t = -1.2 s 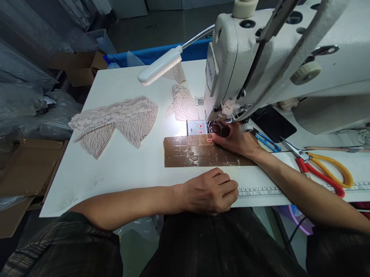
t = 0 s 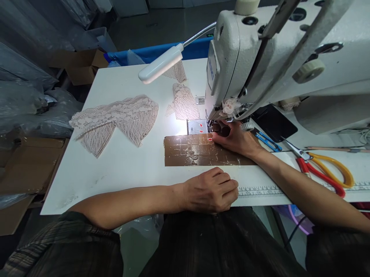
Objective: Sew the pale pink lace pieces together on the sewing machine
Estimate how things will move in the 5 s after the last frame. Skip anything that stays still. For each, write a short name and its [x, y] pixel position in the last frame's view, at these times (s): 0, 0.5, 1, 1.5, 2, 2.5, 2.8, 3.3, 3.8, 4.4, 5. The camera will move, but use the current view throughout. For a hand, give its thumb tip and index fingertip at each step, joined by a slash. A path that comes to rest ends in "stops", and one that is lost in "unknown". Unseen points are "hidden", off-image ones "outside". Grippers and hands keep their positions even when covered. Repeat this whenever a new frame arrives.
pale pink lace piece: [116, 116] [116, 116] [116, 116] [116, 116] [116, 116] [112, 116] [110, 117] [121, 118] [119, 118] [114, 116] [184, 248]
left hand: [235, 200]/[232, 193] [234, 199]/[232, 193] [235, 200]/[231, 193] [235, 195]/[229, 187] [178, 118]/[182, 115] [136, 119]/[134, 127] [132, 120]/[134, 126] [125, 117]/[114, 98] [113, 119]/[118, 119] [111, 114]/[115, 115] [206, 227]/[194, 220]
right hand: [214, 135]/[217, 132] [214, 134]/[218, 132] [212, 135]/[216, 131] [211, 136]/[217, 123] [212, 137]/[216, 127] [220, 140]/[219, 128] [210, 162]/[203, 152] [201, 154]/[196, 151] [201, 154]/[194, 152] [202, 153]/[193, 150] [219, 233]/[216, 216]

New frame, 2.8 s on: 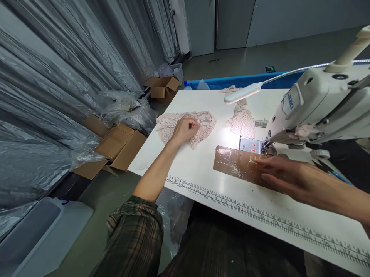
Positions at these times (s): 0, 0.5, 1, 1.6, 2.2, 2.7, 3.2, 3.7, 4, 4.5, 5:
pale pink lace piece: [186, 119] [188, 122] [187, 121] [186, 119] [244, 211] [258, 176] [266, 171] [242, 175] [244, 172] [239, 169] [241, 170]
left hand: [196, 125]/[196, 130] [190, 122]/[188, 108] [182, 121]/[184, 122] [184, 118]/[186, 119] [261, 220]/[248, 210] [244, 164]/[234, 157] [248, 182]/[251, 169] [244, 169]/[238, 154] [243, 163]/[237, 147] [240, 156]/[232, 140] [242, 162]/[234, 144]
right hand: [263, 176]/[253, 168] [253, 167]/[244, 164] [253, 167]/[243, 164] [254, 166]/[242, 162] [272, 233]/[267, 222] [281, 168]/[283, 172] unknown

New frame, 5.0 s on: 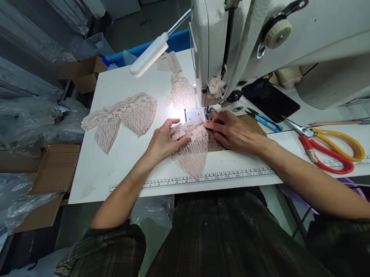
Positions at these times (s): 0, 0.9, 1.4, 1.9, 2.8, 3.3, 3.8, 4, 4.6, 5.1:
left hand: [191, 139]/[180, 123] [188, 140]/[180, 124] [188, 139]/[180, 125] [189, 140]/[181, 124] [196, 131]/[196, 132] [201, 138]/[205, 132] [203, 132]/[207, 124] [201, 133]/[207, 124] [201, 134]/[207, 124] [206, 133]/[207, 127]
right hand: [213, 133]/[201, 129] [209, 134]/[200, 125] [209, 134]/[201, 124] [221, 125]/[208, 123] [216, 145]/[202, 143] [216, 146]/[203, 143] [215, 138]/[205, 134] stops

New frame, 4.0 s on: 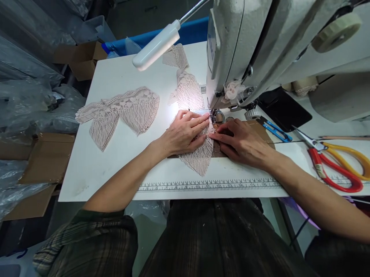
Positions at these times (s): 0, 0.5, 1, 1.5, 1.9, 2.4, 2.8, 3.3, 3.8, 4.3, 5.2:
pale pink lace piece: [198, 152] [200, 152] [202, 153] [203, 151] [205, 145] [198, 134] [201, 129] [200, 129] [203, 134] [201, 124] [201, 125]
left hand: [205, 137]/[212, 127] [206, 137]/[212, 128] [210, 137]/[211, 131] [208, 137]/[212, 128] [209, 132]/[213, 121] [203, 114]/[203, 109] [204, 155]/[205, 146] [204, 147]/[199, 151] [198, 136]/[208, 134] [203, 141]/[209, 143] [205, 147]/[211, 148]
right hand: [220, 143]/[209, 138] [221, 143]/[210, 138] [222, 144]/[210, 138] [221, 141]/[211, 133] [218, 136]/[211, 130] [220, 138]/[210, 131] [241, 140]/[225, 132] [227, 149]/[215, 136] [219, 143]/[214, 135] [220, 158]/[211, 152] [223, 135]/[211, 128]

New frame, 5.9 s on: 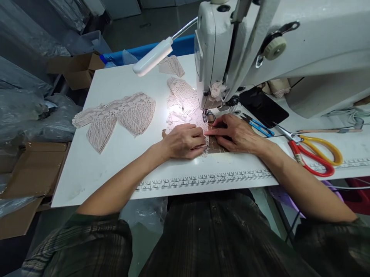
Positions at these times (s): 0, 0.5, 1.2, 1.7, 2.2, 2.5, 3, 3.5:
left hand: [205, 146]/[202, 146] [200, 141]/[204, 140] [199, 141]/[206, 139] [202, 142]/[202, 144] [204, 145]/[205, 144] [203, 144]/[202, 145] [201, 151]/[202, 148] [200, 152]/[202, 143]
right hand: [216, 138]/[204, 135] [212, 135]/[204, 127] [217, 134]/[206, 128] [215, 134]/[204, 131] [216, 134]/[204, 130] [215, 137]/[203, 134] [215, 139]/[205, 135] [214, 137]/[204, 131]

